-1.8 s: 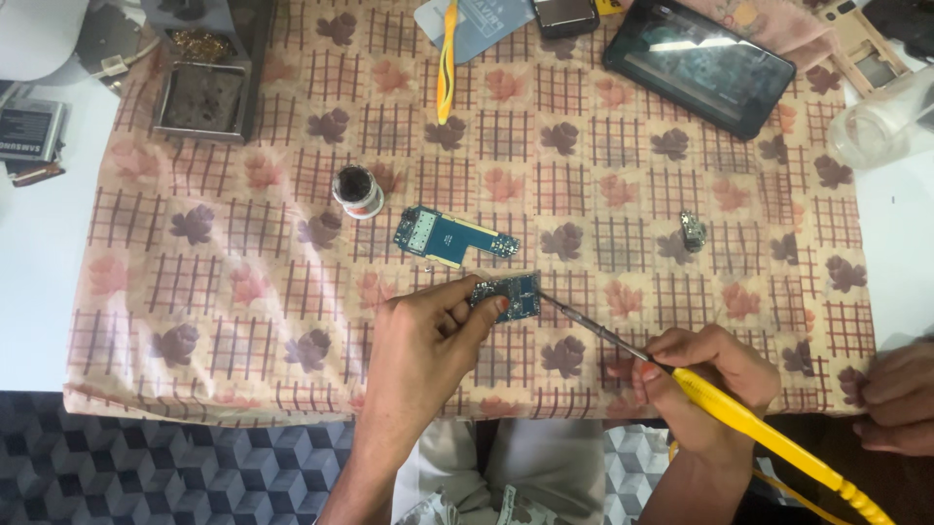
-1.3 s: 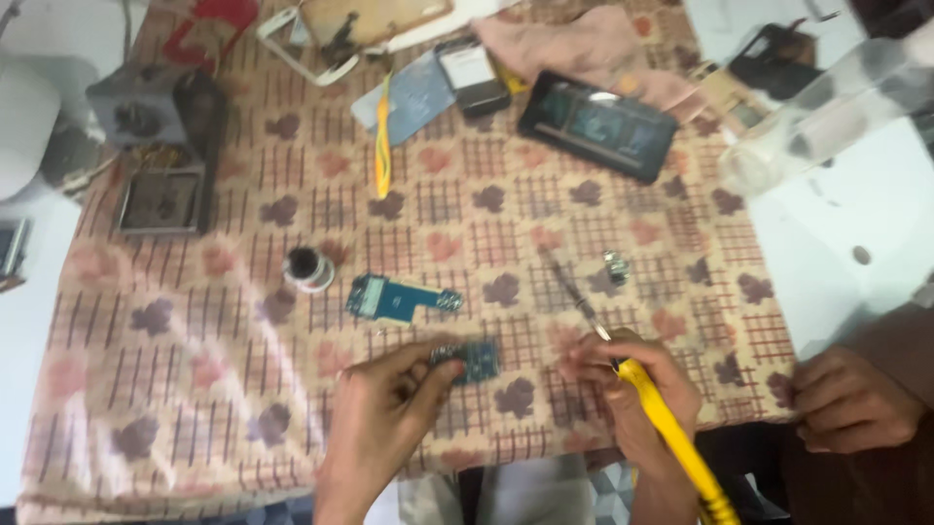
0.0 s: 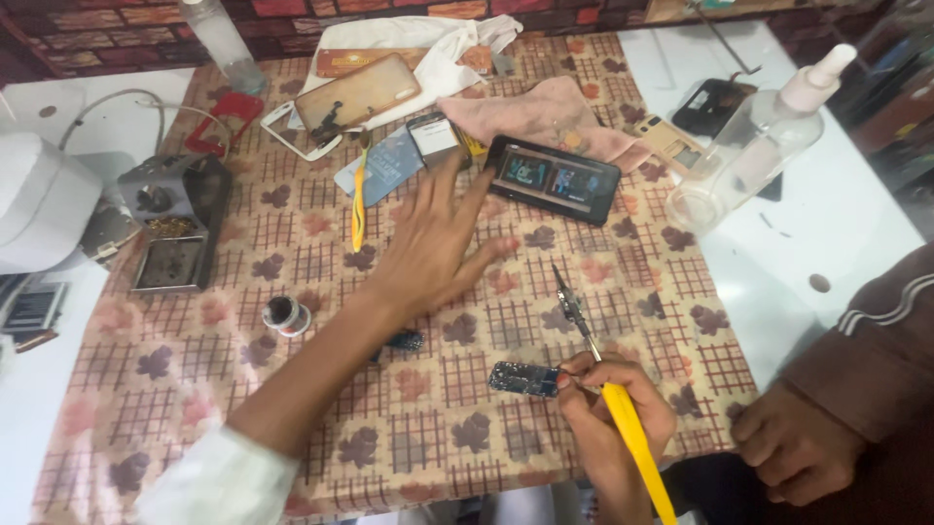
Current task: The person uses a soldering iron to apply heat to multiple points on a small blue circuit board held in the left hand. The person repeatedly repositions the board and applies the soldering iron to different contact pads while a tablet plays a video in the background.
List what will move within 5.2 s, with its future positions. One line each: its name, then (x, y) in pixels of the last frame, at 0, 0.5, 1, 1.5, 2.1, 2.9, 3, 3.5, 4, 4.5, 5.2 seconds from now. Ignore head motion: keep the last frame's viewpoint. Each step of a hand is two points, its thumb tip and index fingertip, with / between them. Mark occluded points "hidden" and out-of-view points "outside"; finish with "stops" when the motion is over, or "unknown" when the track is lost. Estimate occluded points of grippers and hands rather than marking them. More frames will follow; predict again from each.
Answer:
small blue circuit board: (525, 379) (465, 441) (339, 381) (398, 401) (406, 411) (394, 409) (393, 408) (394, 408) (394, 408) (392, 411) (383, 408)
yellow soldering iron: (616, 400) (570, 440) (587, 436) (566, 433) (593, 451) (573, 456) (569, 457) (565, 455) (568, 456) (572, 462) (563, 427)
left hand: (511, 240)/(488, 172) (438, 468)/(427, 423) (311, 406)/(318, 400) (378, 422)/(386, 407) (395, 423)/(394, 400) (383, 410)/(384, 416) (381, 409)/(383, 412) (382, 408)/(383, 414) (384, 409)/(382, 413) (382, 412)/(381, 414) (369, 414)/(369, 409)
right hand: (564, 383)/(585, 380) (511, 433)/(533, 432) (544, 425)/(553, 421) (586, 429)/(546, 398) (580, 432)/(563, 435) (578, 430)/(557, 436) (565, 434)/(549, 438) (557, 434)/(544, 438) (560, 436)/(546, 440) (569, 439)/(560, 454) (538, 419)/(556, 423)

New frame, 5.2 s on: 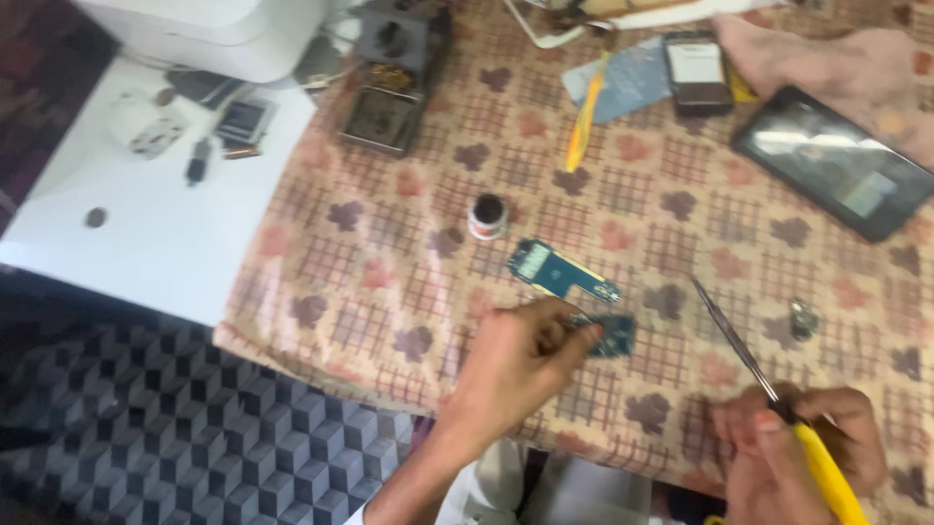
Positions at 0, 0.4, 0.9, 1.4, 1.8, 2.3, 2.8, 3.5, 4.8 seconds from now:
yellow soldering iron: (803, 435) (782, 484) (786, 474) (785, 473) (784, 471) (783, 481) (775, 470) (880, 386) (907, 292)
right hand: (771, 414)/(790, 426) (783, 462)/(762, 453) (790, 452)/(770, 448) (784, 453)/(771, 453) (778, 446)/(767, 441) (781, 452)/(775, 451) (768, 440)/(761, 437) (844, 336)/(824, 307) (853, 260)/(853, 241)

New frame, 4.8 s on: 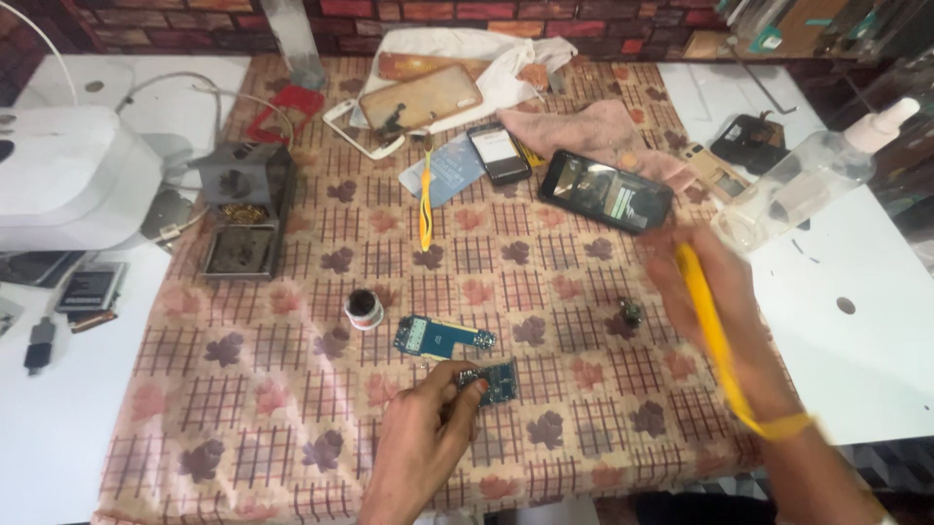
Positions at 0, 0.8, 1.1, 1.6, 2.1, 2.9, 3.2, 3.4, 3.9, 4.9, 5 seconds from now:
yellow soldering iron: (692, 277) (661, 427) (672, 357) (668, 276) outside (658, 426) (657, 431) (652, 431) (651, 406) (664, 425) (658, 429)
left hand: (477, 387)/(478, 371) (485, 383)/(480, 376) (482, 385)/(482, 375) (478, 382)/(477, 372) (476, 378)/(468, 377) (483, 388)/(484, 382) (481, 377)/(480, 392) (480, 376)/(481, 383) (477, 374)/(469, 396) (478, 374)/(473, 387) (478, 374)/(477, 377)
right hand: (651, 265)/(650, 249) (645, 426)/(638, 404) (667, 311)/(648, 322) (604, 278)/(643, 259) outside/(443, 522) (711, 416)/(639, 404) (651, 405)/(650, 421) (629, 419)/(647, 422) (650, 400)/(633, 385) (669, 421)/(645, 413) (657, 423)/(638, 411)

